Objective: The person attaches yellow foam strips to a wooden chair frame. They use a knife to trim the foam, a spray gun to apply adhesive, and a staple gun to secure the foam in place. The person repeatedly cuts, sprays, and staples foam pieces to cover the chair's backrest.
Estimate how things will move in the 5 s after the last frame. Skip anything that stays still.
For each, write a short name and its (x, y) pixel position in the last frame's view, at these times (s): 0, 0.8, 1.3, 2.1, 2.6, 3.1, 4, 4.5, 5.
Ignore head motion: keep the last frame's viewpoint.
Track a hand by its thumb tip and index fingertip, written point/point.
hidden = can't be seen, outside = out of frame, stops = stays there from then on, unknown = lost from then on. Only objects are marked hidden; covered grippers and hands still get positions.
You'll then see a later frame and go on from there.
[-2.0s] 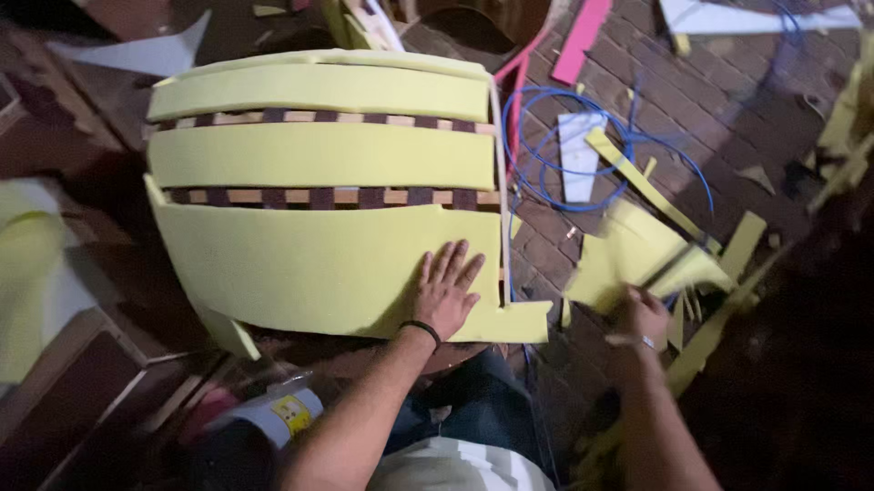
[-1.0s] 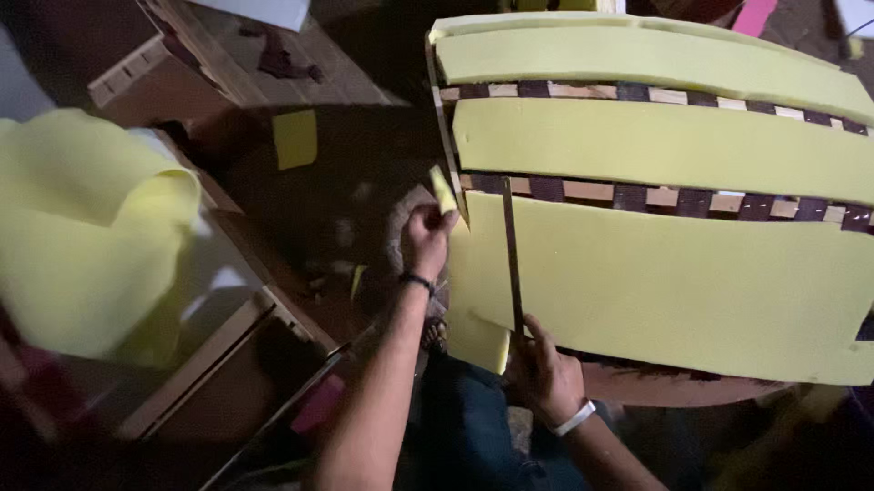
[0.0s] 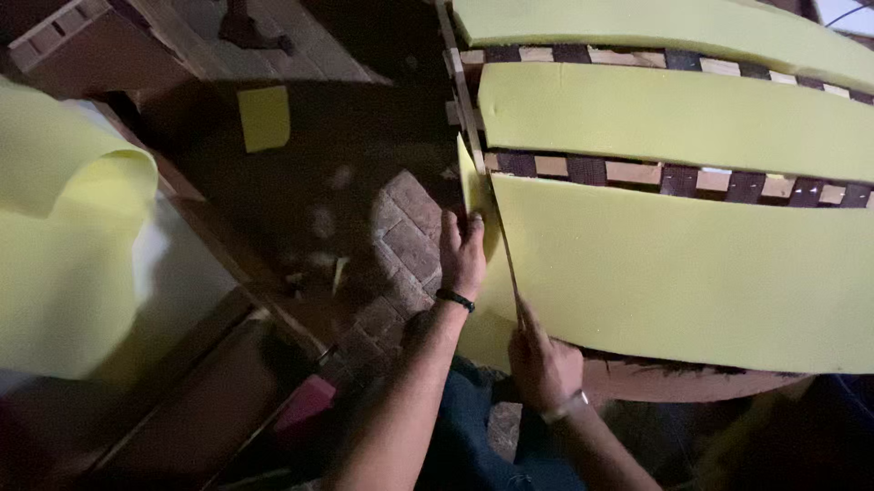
long knife blade: (504, 245) (528, 318) (584, 242) (573, 245) (575, 244) (567, 234) (641, 264) (668, 267) (722, 274)
pointed yellow foam offcut: (483, 280) (477, 297) (383, 292) stops
long notched yellow foam strip: (696, 334) (696, 334) (696, 334) (646, 292) (646, 285) (638, 280) (644, 299) (643, 298) (653, 308)
left hand: (473, 213)/(447, 204) (422, 232)/(414, 237) (445, 277)/(443, 258) (507, 247)/(483, 243) (504, 246)/(483, 237) (497, 246)/(481, 234) (521, 294)/(496, 293) (572, 303)/(550, 295) (560, 315)/(533, 303)
right hand: (515, 333)/(525, 298) (559, 399)/(560, 359) (668, 294)/(659, 284) (662, 265)/(643, 257) (656, 260)/(638, 251) (665, 254)/(644, 243) (740, 289)/(724, 276) (775, 290)/(759, 280) (843, 301)/(828, 285)

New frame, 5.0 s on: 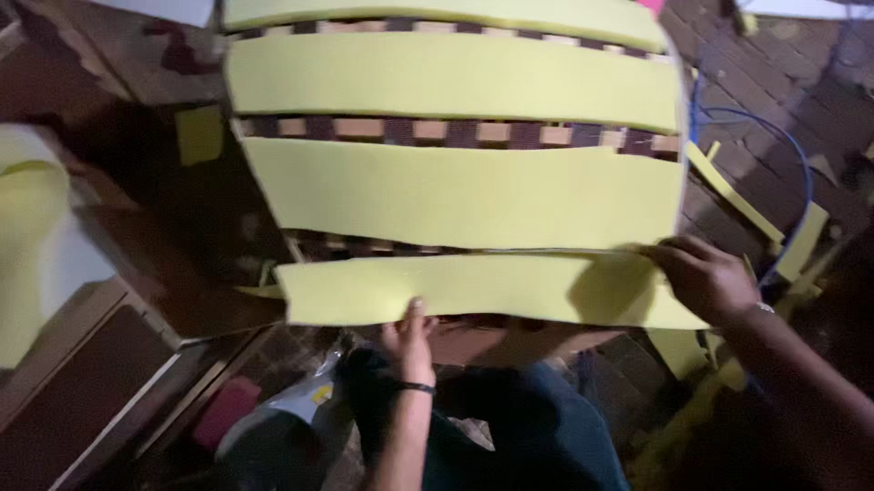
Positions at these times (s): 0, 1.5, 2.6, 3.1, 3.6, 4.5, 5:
long knife blade: (563, 250) (422, 232) (442, 233) (542, 232) (655, 238) (624, 220) (570, 221)
long notched yellow foam strip: (498, 288) (473, 305) stops
thin yellow foam sliver: hidden (447, 235) (449, 235) (488, 241) (494, 249) (499, 313) (395, 288)
left hand: (416, 302)/(400, 294) (428, 249)/(427, 245) (426, 247)/(412, 246) (413, 247)/(401, 252) (414, 247)/(399, 253) (432, 354)/(425, 360) (326, 299)/(317, 288)
right hand: (664, 266)/(649, 251) (479, 243)/(467, 232) (515, 240)/(514, 232) (633, 239)/(618, 229) (750, 261)/(739, 245) (597, 278)/(592, 271) (574, 296)/(589, 273)

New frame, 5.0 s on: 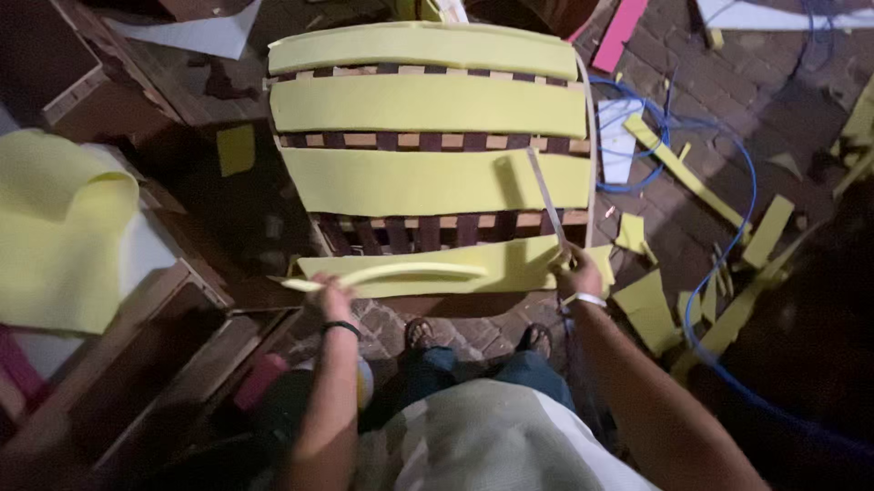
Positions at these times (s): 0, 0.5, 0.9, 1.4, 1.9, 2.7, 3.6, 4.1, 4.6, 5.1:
wooden chair frame with yellow foam strips: (437, 157) (437, 157) (437, 157) (437, 157) (437, 157) (437, 157) (437, 157) (437, 157) (437, 157) (458, 179)
long knife blade: (548, 202) (553, 219) (541, 246) (581, 295) (654, 375) hidden outside hidden hidden hidden
long notched yellow foam strip: (457, 270) (453, 273) (467, 285) (504, 325) (567, 375) outside outside outside hidden hidden
thin yellow foam sliver: (396, 271) (348, 253) (342, 265) (396, 321) (500, 350) (603, 419) (420, 315) (420, 315) (420, 315) hidden
left hand: (335, 280)/(327, 272) (366, 256)/(364, 261) (387, 266)/(389, 280) (423, 315)/(435, 334) (537, 377)/(549, 384) (671, 387)/(669, 392) (685, 379)/(681, 376) (654, 368)/(647, 365) (457, 304)/(458, 299) (284, 210)/(289, 221)
right hand: (553, 266)/(566, 247) (547, 279)/(551, 271) (532, 304)/(536, 296) (560, 336)/(559, 331) (612, 417)/(607, 410) outside outside outside (625, 292)/(625, 281) (624, 168)/(622, 179)

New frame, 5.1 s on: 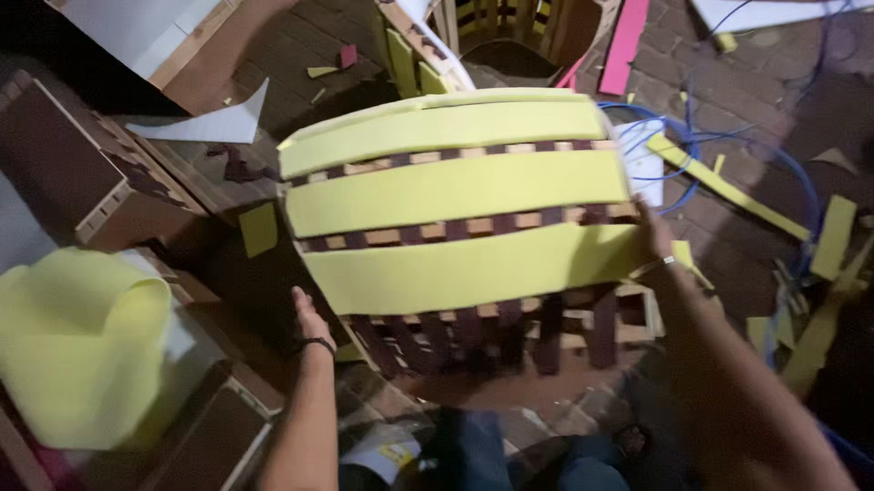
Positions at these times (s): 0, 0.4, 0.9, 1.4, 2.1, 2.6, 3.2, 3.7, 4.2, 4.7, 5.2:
wooden chair frame with yellow foam strips: (464, 239) (430, 226) (483, 260) (468, 300) (397, 296) (437, 253) (428, 229) (463, 211) (472, 236) (546, 246) (546, 246)
left hand: (295, 291)/(302, 298) (290, 262)/(317, 257) (372, 372)/(391, 361) (373, 385)/(394, 375) (277, 367)/(304, 359) (301, 252)/(334, 274) (295, 228)/(319, 234) (482, 256)/(481, 215) (600, 261)/(591, 211) (707, 369)/(698, 341) (620, 399)/(603, 379)
right hand: (634, 204)/(634, 214) (636, 203)/(628, 214) (700, 238)/(705, 229) (676, 188)/(678, 194) (605, 247)/(608, 249) (651, 202)/(662, 223) (625, 157)/(631, 182) (568, 324)/(595, 321) (667, 442)/(683, 439) outside outside

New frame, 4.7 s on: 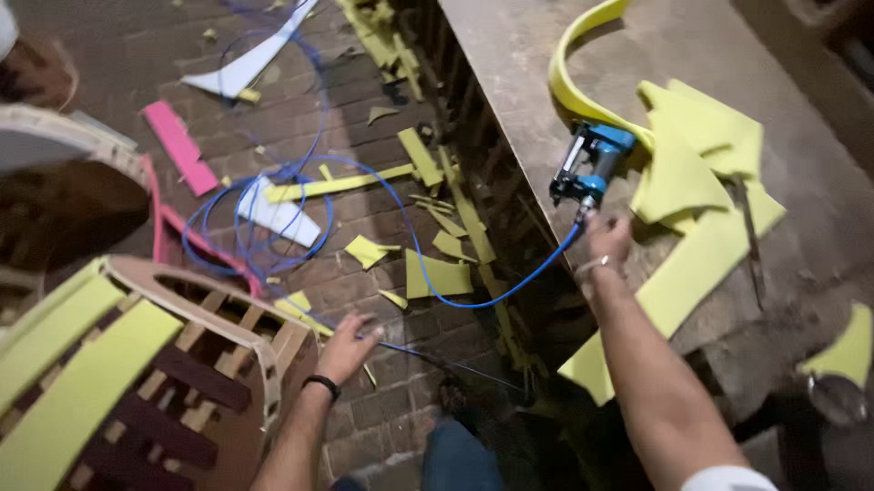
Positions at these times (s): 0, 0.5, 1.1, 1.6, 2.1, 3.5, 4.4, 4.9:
wooden chair frame with yellow foam strips: (137, 382) (137, 382) (137, 382) (58, 466) (68, 470) (44, 476) (58, 471) (64, 471)
blue pneumatic staple gun: (591, 164) (585, 156) (328, 380) (222, 460) (220, 460) (269, 393) (225, 451) outside
left hand: (380, 329)/(370, 314) (362, 407)/(352, 403) (259, 446)/(253, 432) (236, 453)/(242, 398) (247, 444)/(252, 396) (242, 453)/(248, 400) (221, 463)/(225, 410) (224, 461)/(233, 420)
right hand: (591, 211)/(609, 212) (593, 168)/(600, 164) (355, 378)/(362, 365) (321, 436)/(324, 432) (326, 438)/(337, 433) (357, 378)/(366, 371) (329, 419)/(332, 409) (291, 470)/(304, 462)

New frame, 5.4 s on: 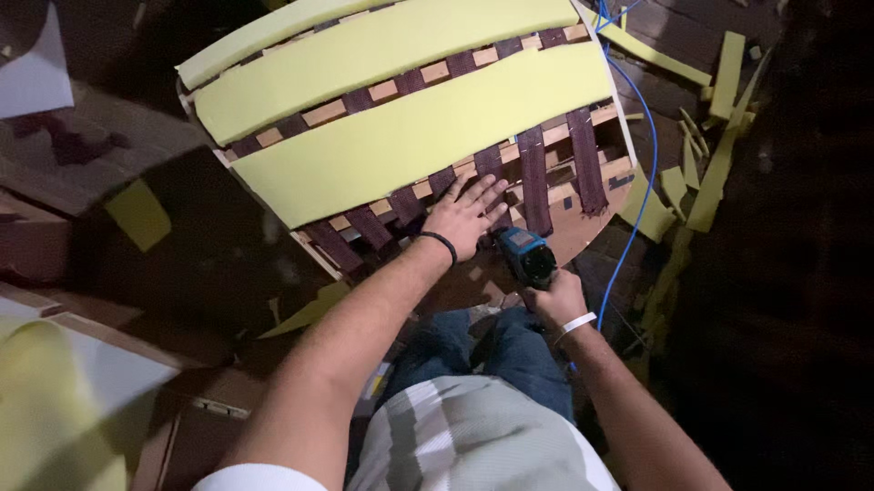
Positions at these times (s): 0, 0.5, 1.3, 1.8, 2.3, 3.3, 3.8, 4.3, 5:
wooden chair frame with yellow foam strips: (417, 143) (423, 143) (431, 151) (429, 153) (436, 146) (439, 153) (434, 156) (426, 152) (446, 132)
blue pneumatic staple gun: (526, 258) (531, 280) (486, 275) (483, 278) (479, 276) (461, 289) (456, 292) (434, 305) (522, 324)
left hand: (482, 232)/(503, 205) (442, 255)/(465, 219) (445, 250)/(466, 218) (396, 271)/(429, 230) (413, 269)/(445, 228) (399, 267)/(423, 243) (389, 271)/(413, 245) (372, 282)/(395, 250) (414, 256)/(424, 248)
right hand: (524, 289)/(531, 280) (525, 311)/(532, 310) (489, 308)/(498, 293) (482, 307)/(488, 312) (478, 307)/(483, 311) (456, 317)/(466, 311) (451, 322)/(463, 313) (439, 335)/(448, 316) (508, 353)/(522, 340)

